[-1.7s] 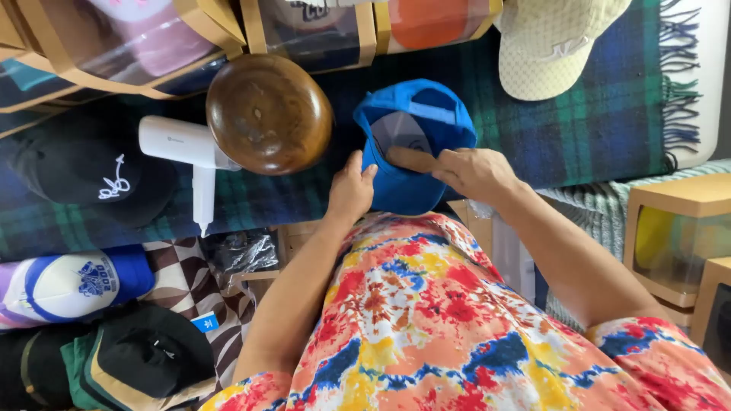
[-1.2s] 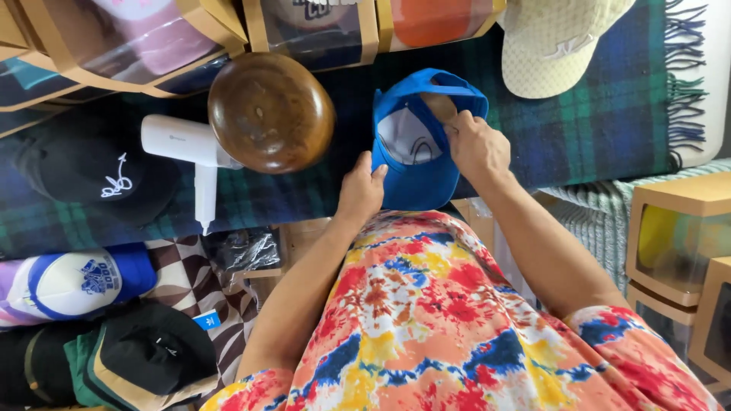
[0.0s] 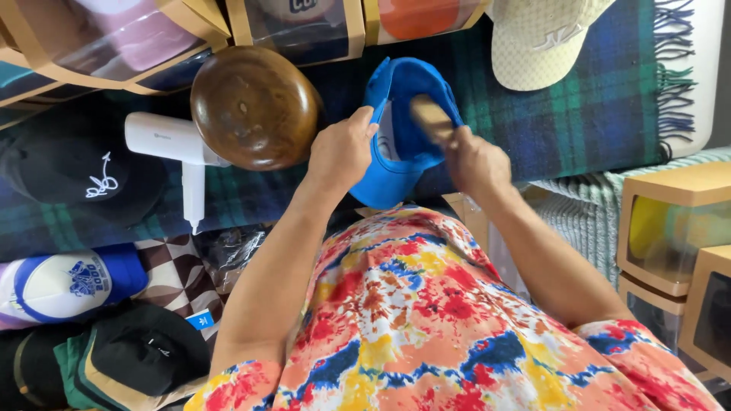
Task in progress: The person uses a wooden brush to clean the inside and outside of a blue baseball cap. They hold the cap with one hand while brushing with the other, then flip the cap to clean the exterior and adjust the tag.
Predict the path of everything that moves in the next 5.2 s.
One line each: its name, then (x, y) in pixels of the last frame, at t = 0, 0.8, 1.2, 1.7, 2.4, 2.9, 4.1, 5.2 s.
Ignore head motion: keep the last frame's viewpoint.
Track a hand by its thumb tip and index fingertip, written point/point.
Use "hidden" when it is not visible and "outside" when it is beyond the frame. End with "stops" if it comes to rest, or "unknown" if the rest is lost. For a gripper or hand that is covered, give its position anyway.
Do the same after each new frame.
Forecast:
blue baseball cap: (404, 129) (405, 135) (402, 133) (404, 136) (412, 137) (411, 136) (422, 123) (417, 109)
wooden brush: (433, 120) (423, 126) (429, 121) (397, 169) (409, 164) (428, 146) (416, 157) (421, 117)
left hand: (376, 125)/(372, 112) (383, 166)/(372, 157) (377, 162)/(364, 150) (373, 171)/(361, 161) (381, 173)/(370, 167) (378, 168)/(373, 156) (392, 155)/(387, 143) (387, 100)/(382, 90)
right hand: (452, 145)/(462, 142) (437, 160)/(438, 150) (440, 148)/(446, 155) (405, 191)/(416, 186) (416, 191)/(425, 196) (433, 173)/(442, 182) (423, 189)/(437, 194) (435, 144)/(446, 136)

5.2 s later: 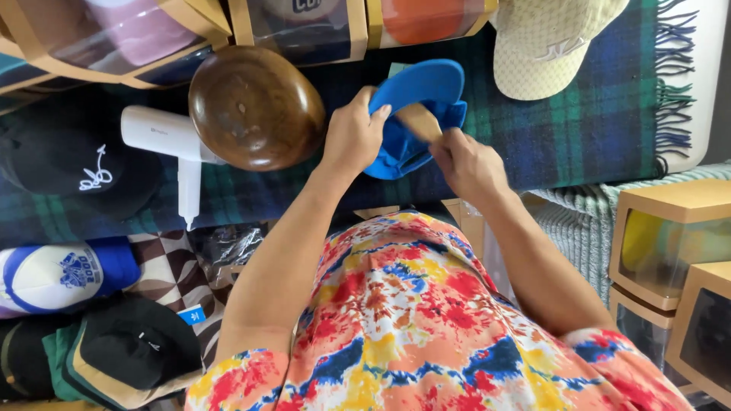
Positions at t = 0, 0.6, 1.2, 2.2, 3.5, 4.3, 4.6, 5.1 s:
blue baseball cap: (417, 116) (425, 115) (421, 125) (434, 149) (422, 162) stops
wooden brush: (420, 123) (403, 179) (434, 128) (410, 153) (420, 93) (390, 108) (389, 130) (410, 81)
left hand: (387, 106)/(382, 96) (402, 97)/(393, 73) (416, 105)/(417, 82) (389, 169)/(375, 149) (386, 186)/(375, 165) (387, 189)/(377, 167) (380, 189)/(368, 169) (385, 189)/(373, 166)
right hand: (434, 151)/(445, 144) (425, 199)/(436, 193) (435, 151)/(449, 151) (428, 193)/(441, 186) (423, 129)/(436, 142) (402, 139)/(422, 154) (404, 155)/(422, 166) (411, 114)/(421, 141)

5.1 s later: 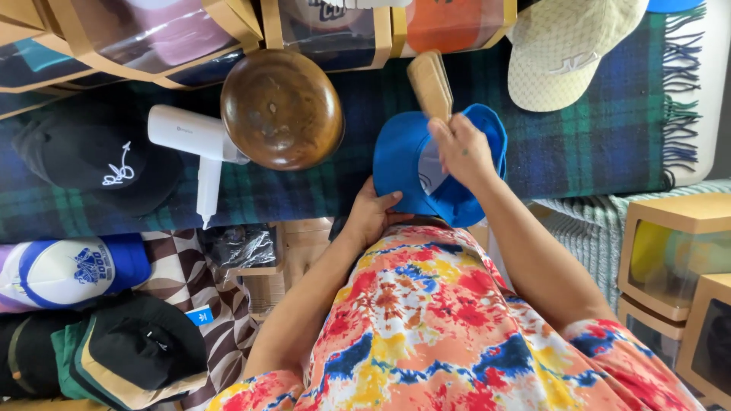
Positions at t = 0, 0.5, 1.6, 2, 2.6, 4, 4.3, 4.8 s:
blue baseball cap: (435, 166) (436, 155) (427, 166) (429, 166) (442, 103) (415, 126) (424, 130) (429, 138)
wooden brush: (432, 88) (402, 177) (410, 121) (457, 84) (501, 79) (431, 183) (496, 167) (447, 142)
left hand: (401, 192)/(390, 170) (396, 192)/(384, 173) (390, 192)/(379, 173) (395, 198)/(383, 176) (389, 130)/(380, 124) (394, 183)/(388, 173) (399, 184)/(392, 188) (397, 185)/(392, 193)
right hand: (432, 120)/(440, 145) (423, 192)/(444, 200) (422, 148)/(434, 157) (449, 120)/(456, 136) (497, 117)/(485, 138) (443, 209)/(467, 212) (497, 196)/(514, 206) (455, 191)/(456, 173)

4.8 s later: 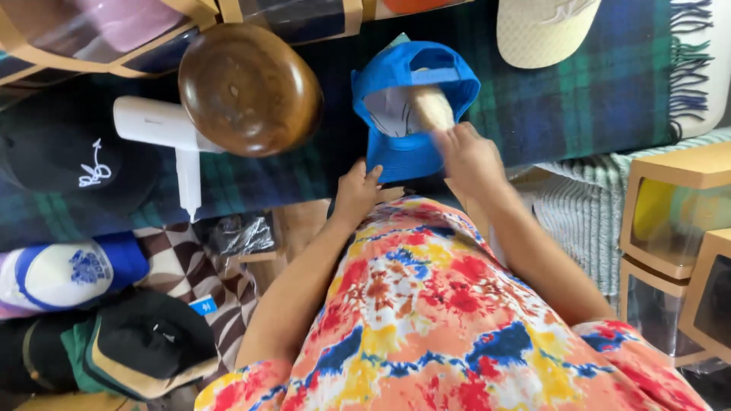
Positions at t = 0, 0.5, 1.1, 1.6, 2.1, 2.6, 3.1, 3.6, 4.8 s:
blue baseball cap: (411, 110) (402, 113) (406, 112) (405, 121) (406, 120) (402, 124) (409, 123) (406, 126) (400, 121)
wooden brush: (433, 112) (383, 139) (380, 132) (422, 134) (403, 124) (385, 130) (435, 106) (402, 114) (395, 131)
left hand: (382, 163)/(377, 172) (386, 172)/(377, 165) (382, 164)/(375, 158) (380, 163)/(370, 157) (383, 166)/(367, 159) (375, 167)/(367, 162) (369, 161)/(358, 146) (364, 159)/(353, 145) (358, 139)/(351, 121)
right hand: (444, 165)/(444, 145) (407, 158)/(407, 153) (407, 152)/(400, 142) (453, 149)/(450, 134) (428, 135)/(425, 121) (410, 150)/(415, 143) (452, 126)/(454, 122) (427, 134)/(435, 128) (425, 157)/(417, 140)

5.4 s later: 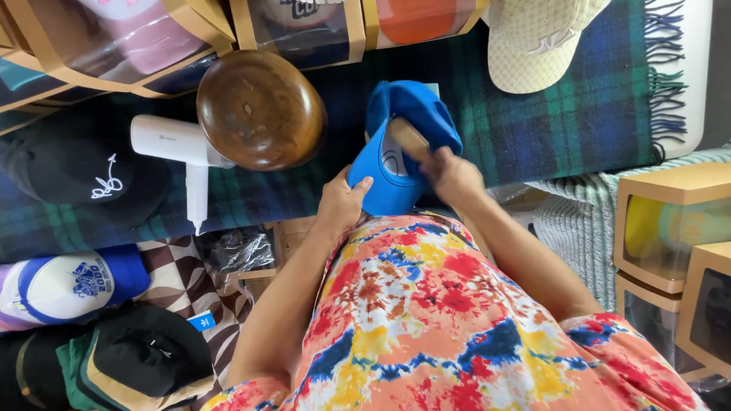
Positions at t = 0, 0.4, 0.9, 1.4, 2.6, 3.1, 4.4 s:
blue baseball cap: (400, 145) (402, 132) (410, 131) (404, 125) (414, 132) (429, 134) (417, 104)
wooden brush: (410, 140) (398, 155) (427, 133) (396, 166) (450, 128) (441, 157) (414, 162)
left hand: (372, 176)/(362, 166) (370, 157)/(364, 142) (378, 177)/(372, 173) (373, 163)/(364, 153) (370, 167)/(360, 158) (386, 154)/(385, 134) (402, 84)/(395, 77)
right hand: (424, 169)/(437, 164) (408, 177)/(419, 172) (424, 156)/(437, 157) (402, 186)/(414, 179) (447, 153)/(462, 165) (451, 180)/(466, 181) (437, 184)/(459, 184)

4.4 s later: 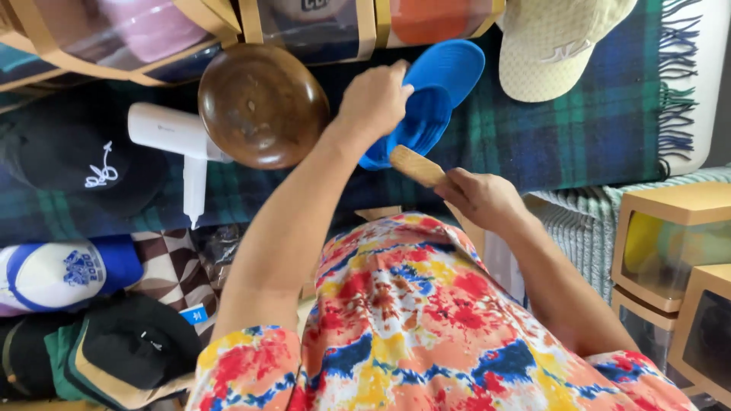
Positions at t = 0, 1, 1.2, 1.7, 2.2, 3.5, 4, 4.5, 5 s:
blue baseball cap: (425, 108) (425, 116) (427, 110) (412, 145) (413, 143) (412, 156) (406, 130) (395, 117) (395, 117)
wooden brush: (418, 167) (380, 204) (473, 175) (487, 144) (411, 157) (495, 107) stops
white cardboard cap insert: outside outside outside outside outside outside outside outside (467, 132)
left hand: (411, 87)/(404, 79) (409, 101)/(400, 84) (399, 121)/(397, 113) (375, 190)/(360, 162) (378, 178)/(374, 168) (396, 167)/(386, 170) (375, 160)/(378, 139) (374, 163)/(361, 138) (369, 179)/(375, 167)
right hand: (440, 191)/(462, 192) (404, 220)/(416, 214) (489, 211)/(482, 205) (486, 180)/(491, 181) (435, 185)/(451, 182) (462, 148)/(474, 123) (448, 92)/(450, 71) outside (411, 59)/(401, 55)

